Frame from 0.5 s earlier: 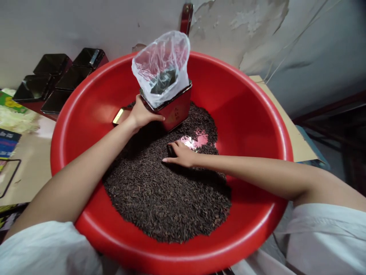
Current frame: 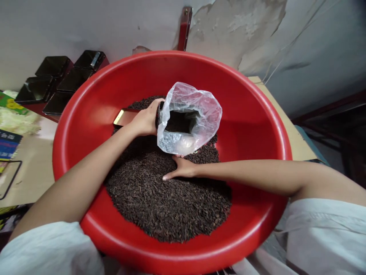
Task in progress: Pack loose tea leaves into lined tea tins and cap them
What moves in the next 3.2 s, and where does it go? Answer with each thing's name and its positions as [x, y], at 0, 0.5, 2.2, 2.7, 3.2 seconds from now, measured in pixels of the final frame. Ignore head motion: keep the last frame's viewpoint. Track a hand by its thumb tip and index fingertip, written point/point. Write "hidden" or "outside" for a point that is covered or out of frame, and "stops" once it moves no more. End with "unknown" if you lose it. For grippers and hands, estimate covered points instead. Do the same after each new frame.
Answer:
clear plastic liner bag: [188, 118] [188, 117] [190, 123] [192, 120] [194, 113]
right hand: [161, 179]/[166, 159] [159, 186]/[161, 180] [161, 176]/[164, 161] unknown

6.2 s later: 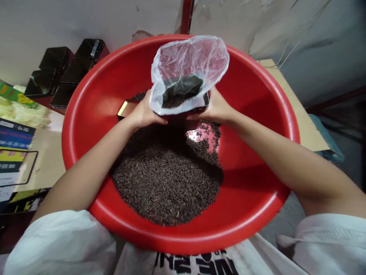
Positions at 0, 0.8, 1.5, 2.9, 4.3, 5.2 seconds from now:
red square tea tin: [182, 103] [208, 85] [204, 93] [178, 114] [183, 102] [180, 109]
clear plastic liner bag: [188, 74] [217, 38] [207, 50] [178, 97] [189, 78] [188, 86]
left hand: [170, 121]/[165, 90] [172, 99]/[174, 97] [180, 110]/[172, 110] [151, 146]/[144, 134] unknown
right hand: [186, 119]/[190, 79] [209, 86]/[230, 57] [204, 91]/[220, 64] [184, 121]/[191, 94] [186, 114]/[195, 89] [182, 119]/[190, 97]

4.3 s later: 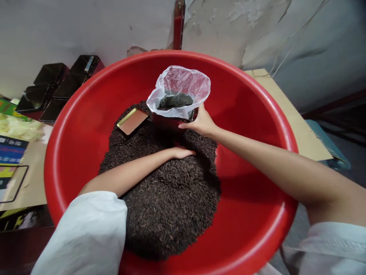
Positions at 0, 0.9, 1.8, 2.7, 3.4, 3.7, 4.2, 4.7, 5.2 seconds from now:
red square tea tin: [174, 115] [172, 122] [170, 132] stops
clear plastic liner bag: [179, 92] [178, 100] [173, 112] [175, 110] stops
right hand: [178, 126]/[187, 101] [175, 132]/[182, 109] [175, 145]/[178, 120] unknown

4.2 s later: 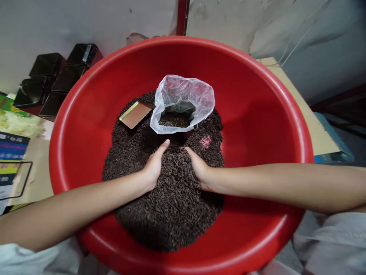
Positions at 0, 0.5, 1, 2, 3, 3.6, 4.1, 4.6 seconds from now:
handful of dark tea leaves: hidden [182, 174] hidden hidden [171, 142] [178, 106] hidden hidden
left hand: [167, 140]/[178, 152] [186, 157]/[182, 154] unknown
right hand: [183, 147]/[173, 152] [186, 150]/[170, 154] [173, 155]/[165, 160] [174, 151]/[177, 148] [188, 155]/[190, 146] [187, 154]/[189, 146] [187, 154]/[188, 145] [188, 153]/[183, 152]

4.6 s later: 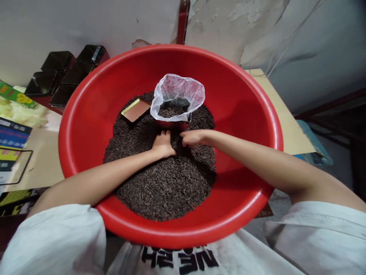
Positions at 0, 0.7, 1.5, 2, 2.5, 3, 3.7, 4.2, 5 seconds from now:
handful of dark tea leaves: hidden [176, 103] hidden hidden [191, 120] hidden hidden hidden hidden
left hand: [176, 153]/[170, 135] [183, 124]/[178, 114] [180, 170]/[177, 145] [182, 162]/[179, 149] [198, 138]/[195, 127] [183, 90]/[184, 84] [158, 93]/[153, 99] [150, 80]/[144, 92] [152, 83]/[146, 96]
right hand: [183, 145]/[178, 145] [175, 152]/[176, 145] [192, 142]/[187, 146] [187, 141]/[188, 139] unknown

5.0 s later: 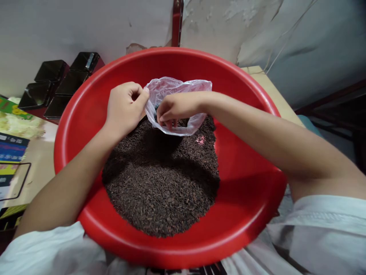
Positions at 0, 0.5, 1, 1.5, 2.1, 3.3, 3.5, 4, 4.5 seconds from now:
handful of dark tea leaves: hidden hidden hidden hidden hidden [170, 146] [169, 146] [179, 141] [186, 94]
left hand: [148, 93]/[143, 107] [147, 100]/[142, 110] [143, 84]/[142, 104] [168, 151]/[154, 131] [172, 153]/[159, 142] [175, 152]/[171, 151] [174, 152]/[172, 151] [181, 158]/[179, 156] [184, 108]/[183, 97]

